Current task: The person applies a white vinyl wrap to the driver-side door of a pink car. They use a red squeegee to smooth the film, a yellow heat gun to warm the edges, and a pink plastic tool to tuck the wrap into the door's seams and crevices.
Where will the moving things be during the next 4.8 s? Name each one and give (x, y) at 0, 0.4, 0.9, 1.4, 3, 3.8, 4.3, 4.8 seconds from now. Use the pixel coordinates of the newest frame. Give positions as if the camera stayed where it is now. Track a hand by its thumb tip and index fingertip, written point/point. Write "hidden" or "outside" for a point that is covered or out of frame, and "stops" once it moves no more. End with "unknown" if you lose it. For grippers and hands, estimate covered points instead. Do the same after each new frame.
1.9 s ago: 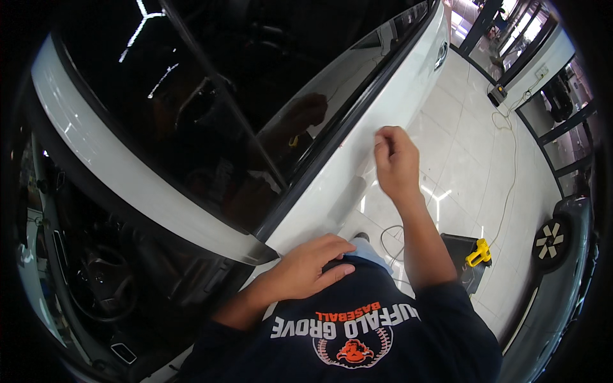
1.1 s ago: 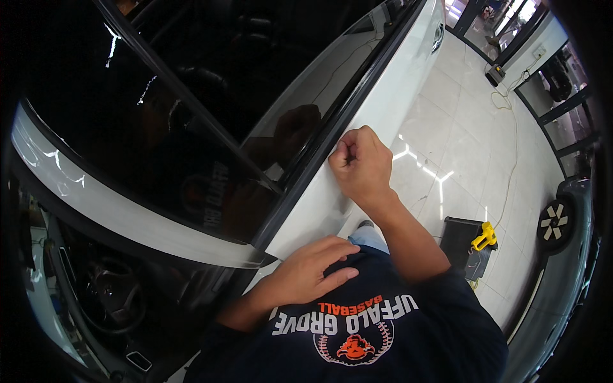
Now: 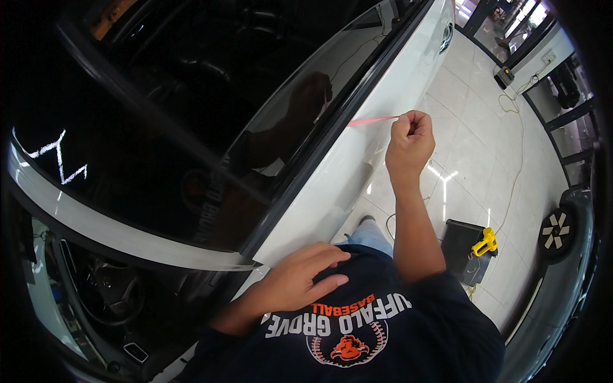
long pink vinyl strip: (374, 121) (392, 99) (400, 84) (403, 80) (412, 63) (415, 60) (455, 35) (466, 44)
left hand: (344, 281)/(346, 256) (376, 260)/(375, 237) (411, 184)/(406, 162) (432, 98)/(400, 61) (458, 52)/(450, 39) (452, 43)/(450, 36) (463, 39)/(463, 32) (481, 54)/(479, 53)
right hand: (401, 116)/(401, 119) (438, 90)/(435, 92) (457, 66)/(455, 69) (467, 54)/(466, 57) (479, 38)/(476, 40) (485, 30)/(483, 33) (480, 17)/(478, 20) (485, 38)/(479, 35)

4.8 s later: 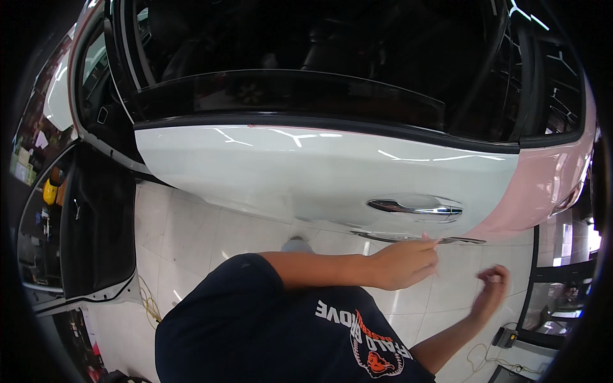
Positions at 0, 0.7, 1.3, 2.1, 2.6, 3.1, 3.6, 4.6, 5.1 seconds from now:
long pink vinyl strip: (431, 240) (223, 186) (244, 133) (266, 131) (279, 137) (281, 160) (277, 155) (247, 133) (250, 131)
small pink vinyl scrap: hidden hidden hidden hidden hidden hidden (352, 183) (432, 205) (435, 206)
left hand: (432, 270)/(432, 267) (227, 195)/(224, 189) (259, 146)/(255, 126) (272, 142)/(273, 131) (291, 153)/(292, 142) (323, 172)/(322, 156) (305, 172)/(297, 158) (266, 135)/(260, 133) (265, 131)/(262, 128)
right hand: (492, 277)/(493, 268) (277, 137)/(275, 121) (281, 135)/(273, 128) (287, 144)/(284, 134) (305, 152)/(303, 143) (337, 166)/(331, 156) (361, 190)/(361, 180) (446, 197)/(440, 199) (446, 199)/(443, 200)

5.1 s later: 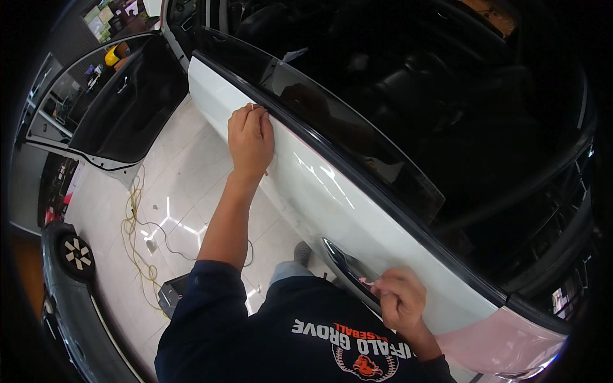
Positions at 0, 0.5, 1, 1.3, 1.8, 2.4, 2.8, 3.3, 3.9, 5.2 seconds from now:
long pink vinyl strip: (253, 107) (251, 113) (262, 145) (251, 147) (264, 105) (268, 111) (246, 116) (230, 142) (229, 165) (257, 117)
small pink vinyl scrap: (367, 282) (369, 283) (369, 283) (381, 281) (336, 186) hidden hidden hidden hidden hidden
left hand: (266, 114)/(264, 110) (264, 122)/(265, 120) (288, 166)/(294, 164) (260, 140)/(252, 129) (274, 118)/(271, 113) (277, 123)/(272, 123) (261, 124)/(258, 124) (243, 145)/(243, 148) (249, 148)/(248, 151) (282, 125)/(283, 114)
right hand: (386, 285)/(377, 283) (389, 287)/(379, 283) (389, 285)/(380, 282) (397, 275)/(388, 271) (360, 198)/(349, 190) (269, 99)/(277, 108) (281, 124)/(280, 116) (289, 121)/(286, 114) (302, 116)/(297, 108) (300, 115)/(306, 110)

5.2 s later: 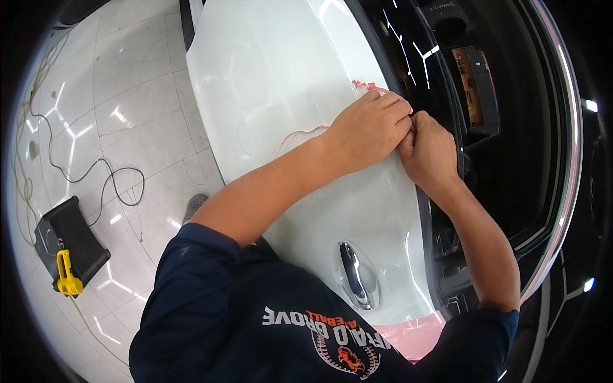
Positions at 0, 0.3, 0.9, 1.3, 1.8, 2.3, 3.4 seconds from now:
long pink vinyl strip: (362, 90) (360, 102) (349, 159) (352, 205) (165, 216) hidden hidden
left hand: (398, 132)/(404, 124) (397, 143)/(402, 135) (396, 200)/(407, 193) (375, 256)/(382, 251) (199, 257)/(200, 256) (166, 299)/(164, 291) (63, 242)/(64, 246)
right hand: (407, 132)/(414, 133) (408, 143)/(413, 143) (412, 203)/(416, 201) (394, 245)/(392, 231) (263, 248)/(251, 243) (162, 285)/(162, 281) (43, 214)/(44, 211)

